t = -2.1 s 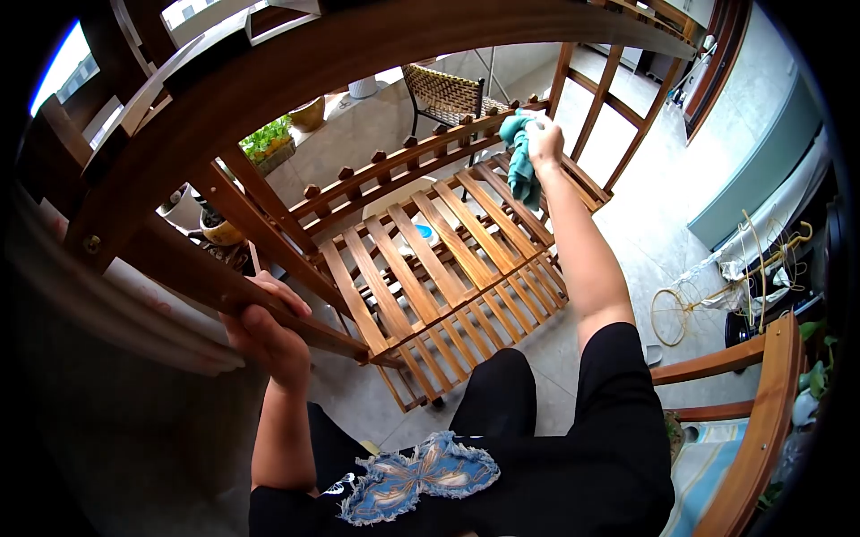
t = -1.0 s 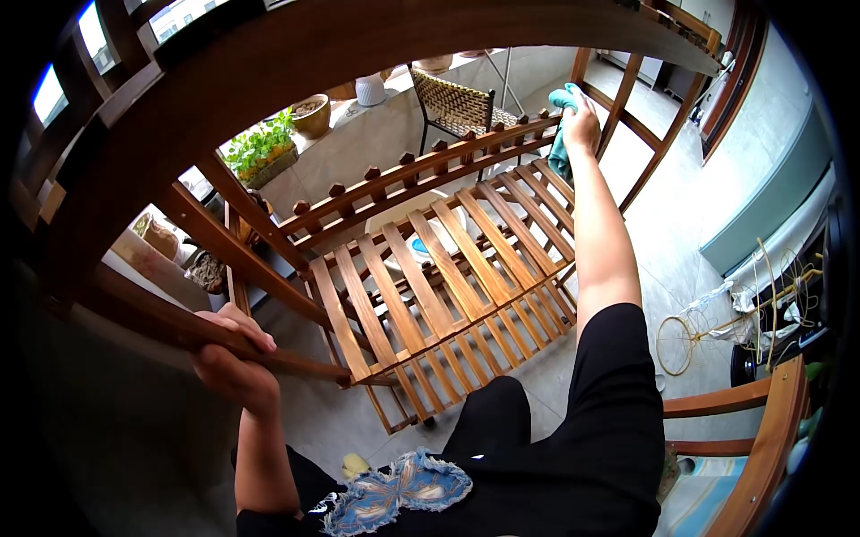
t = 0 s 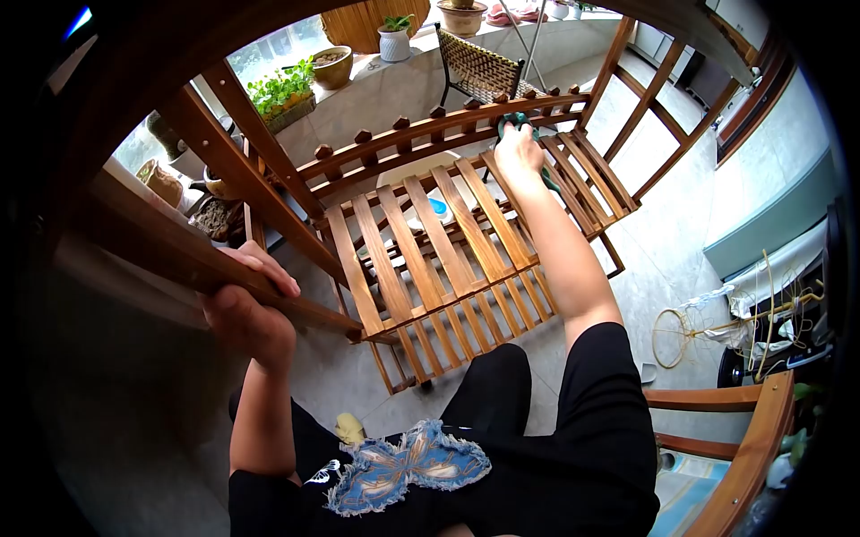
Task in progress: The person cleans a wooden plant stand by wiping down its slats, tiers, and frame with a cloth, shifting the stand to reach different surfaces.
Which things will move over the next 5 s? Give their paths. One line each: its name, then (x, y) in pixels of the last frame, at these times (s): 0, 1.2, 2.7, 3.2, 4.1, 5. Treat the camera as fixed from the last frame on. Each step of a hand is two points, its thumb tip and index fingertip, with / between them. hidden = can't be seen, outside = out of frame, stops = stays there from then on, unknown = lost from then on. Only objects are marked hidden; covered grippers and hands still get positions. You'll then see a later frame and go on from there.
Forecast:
teal cleaning cloth: (515, 129) (349, 233) (428, 231) (434, 301) (474, 292) (492, 263)
left hand: (213, 297)/(257, 265) (219, 290)/(257, 258) (236, 279)/(249, 249) (220, 292)/(249, 262) (218, 292)/(253, 266) (217, 286)/(254, 259)
right hand: (507, 137)/(510, 131) (347, 264)/(344, 255) (426, 212)/(406, 189) (463, 341)/(437, 327) (503, 329)/(476, 312) (517, 296)/(491, 278)

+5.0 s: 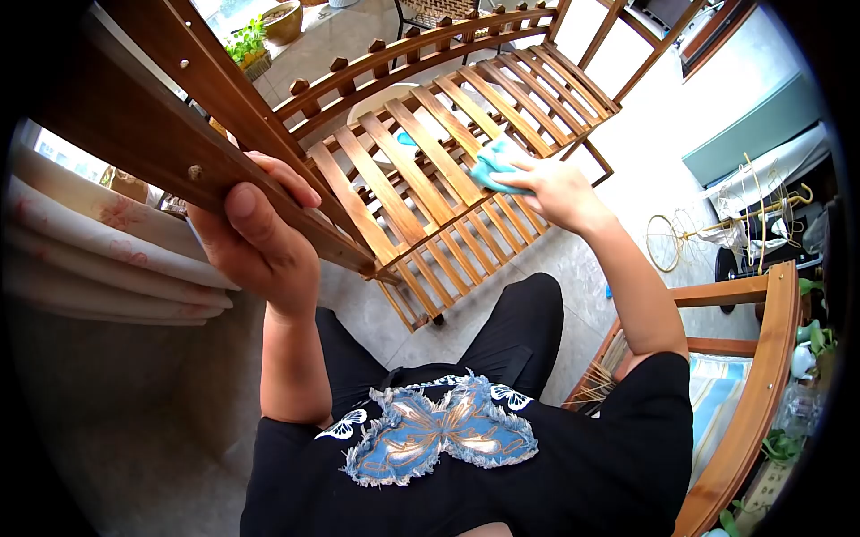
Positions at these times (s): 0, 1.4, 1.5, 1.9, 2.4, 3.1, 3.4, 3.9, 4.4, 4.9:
teal cleaning cloth: (497, 166) (623, 218) (652, 217) (486, 52) (626, 265) (546, 48) (495, 62) (659, 246) (516, 44) (642, 207)
cigarette: hidden (229, 140) (232, 142) (248, 141) (241, 140) (240, 138) (247, 134) (233, 139) (240, 136) (248, 128)
left hand: (220, 196)/(260, 169) (223, 209)/(252, 164) (217, 210)/(265, 177) (218, 209)/(252, 175) (218, 212)/(249, 170) (220, 206)/(250, 178) (207, 210)/(250, 184) (210, 213)/(250, 177) (211, 219)/(253, 181) (208, 221)/(252, 184)
right hand: (529, 196)/(499, 181) (634, 218)/(611, 211) (659, 206)/(648, 198) (502, 53)/(485, 43) (633, 258)/(616, 246) (560, 59)/(546, 46) (509, 81)/(492, 77) (663, 226)/(651, 216) (529, 62)/(510, 42) (651, 202)/(636, 193)

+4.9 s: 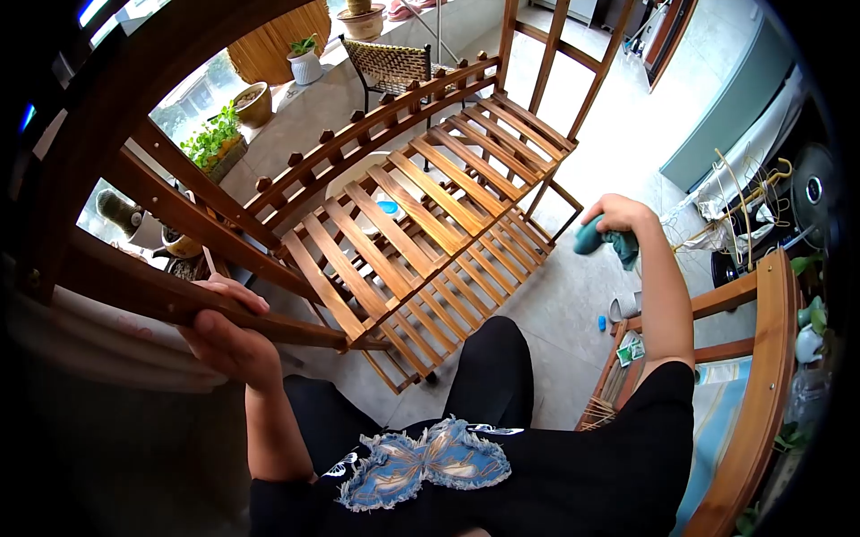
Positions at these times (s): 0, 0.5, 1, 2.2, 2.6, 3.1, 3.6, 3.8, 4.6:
teal cleaning cloth: (601, 239) (479, 85) (569, 174) (559, 105) (509, 109) (557, 153) (464, 274) (407, 325) (346, 308)
left hand: (193, 326)/(221, 295) (192, 321)/(217, 288) (190, 326)/(219, 291) (189, 330)/(219, 294) (190, 328)/(220, 292) (190, 325)/(218, 290) (196, 318)/(220, 289) (201, 316)/(212, 283) (221, 301)/(200, 255)
right hand: (609, 232)/(593, 226) (490, 98)/(475, 82) (586, 176)/(575, 171) (553, 85)/(544, 73) (530, 120)/(515, 110) (558, 173)/(553, 149) (466, 279)/(480, 243) (407, 337)/(424, 295) (354, 344)/(330, 307)

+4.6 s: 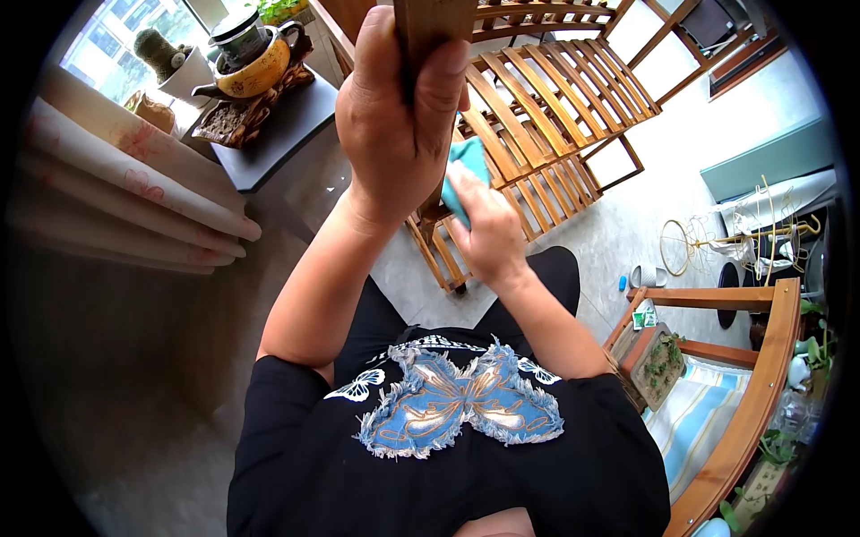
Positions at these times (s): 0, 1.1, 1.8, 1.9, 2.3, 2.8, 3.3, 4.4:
teal cleaning cloth: (465, 172) (441, 220) (437, 279) (455, 270) (446, 141) (461, 257) (343, 240) (335, 6)
left hand: (441, 60)/outside (423, 51)/(395, 11) (436, 57)/(416, 25) (415, 56)/(395, 20) (372, 52)/outside (228, 134)/(273, 97) (335, 248)/(371, 207) (333, 27)/outside
right hand: (456, 218)/(451, 164) (436, 282)/(419, 247) (459, 288)/(438, 263) (487, 281)/(462, 245) (426, 219)/(405, 182) (484, 262)/(461, 218) (400, 310)/(358, 258) (437, 58)/(457, 9)

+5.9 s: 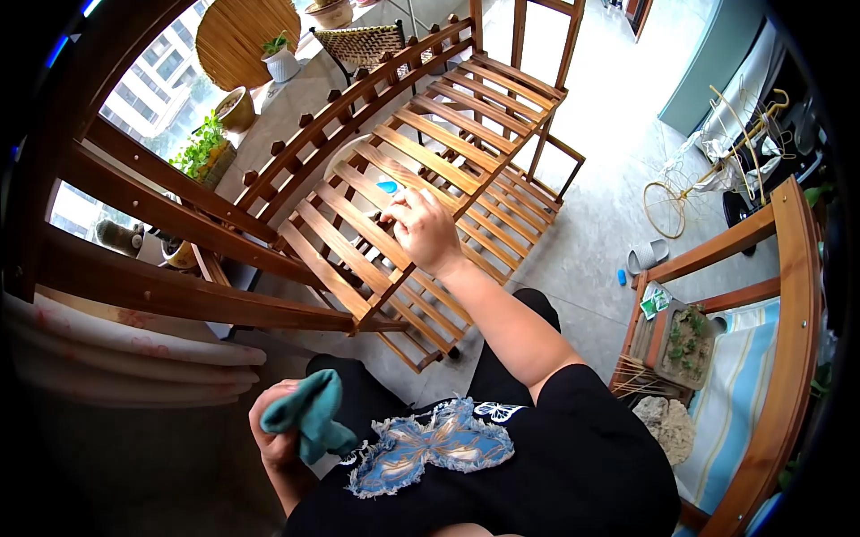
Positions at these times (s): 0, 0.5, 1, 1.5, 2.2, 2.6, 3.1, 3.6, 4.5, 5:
teal cleaning cloth: (309, 413) (427, 228) (332, 98) (326, 126) (302, 206) (309, 189) (390, 156) (549, 160) (574, 90) outside
left hand: (295, 424)/(289, 386) (389, 247)/(389, 203) (402, 254)/(377, 224) (401, 254)/(384, 228) (402, 256)/(386, 224) (403, 256)/(388, 229) stops
right hand: (398, 220)/(388, 219) (434, 287)/(443, 217) (331, 95)/(325, 66) (330, 128)/(328, 109) (307, 195)/(294, 180) (310, 174)/(298, 163) (405, 187)/(395, 187) (558, 140)/(536, 116) (589, 84)/(582, 63) outside

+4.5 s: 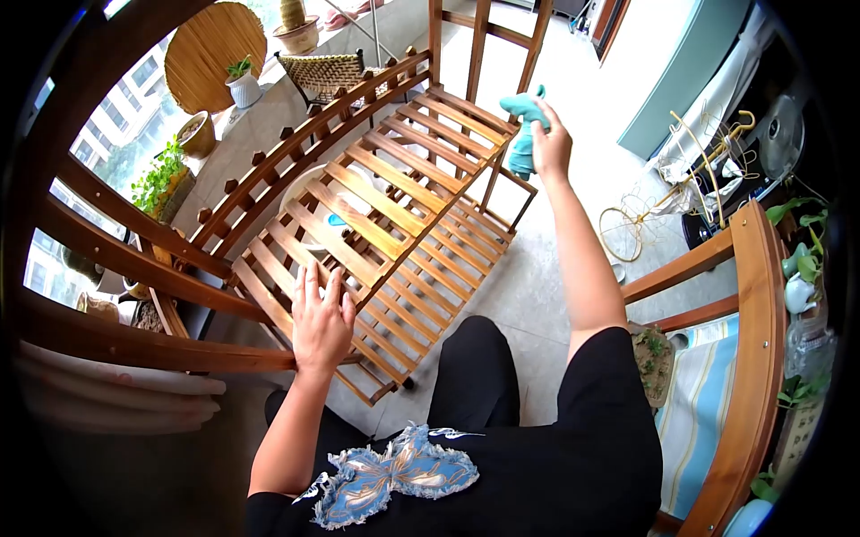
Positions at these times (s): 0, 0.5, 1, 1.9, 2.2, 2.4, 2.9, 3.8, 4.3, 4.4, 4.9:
teal cleaning cloth: (524, 128) outside (499, 86) outside (461, 81) (440, 9) (435, 24) (493, 128) (481, 4) (489, 36) (415, 0)
right hand: (539, 121)/(534, 100) (563, 8)/outside (513, 62)/(513, 59) (476, 13)/(482, 1) (463, 64)/(464, 60) outside (435, 41)/(429, 24) (502, 124)/(504, 128) (498, 29)/(493, 12) (506, 51)/(507, 41) outside

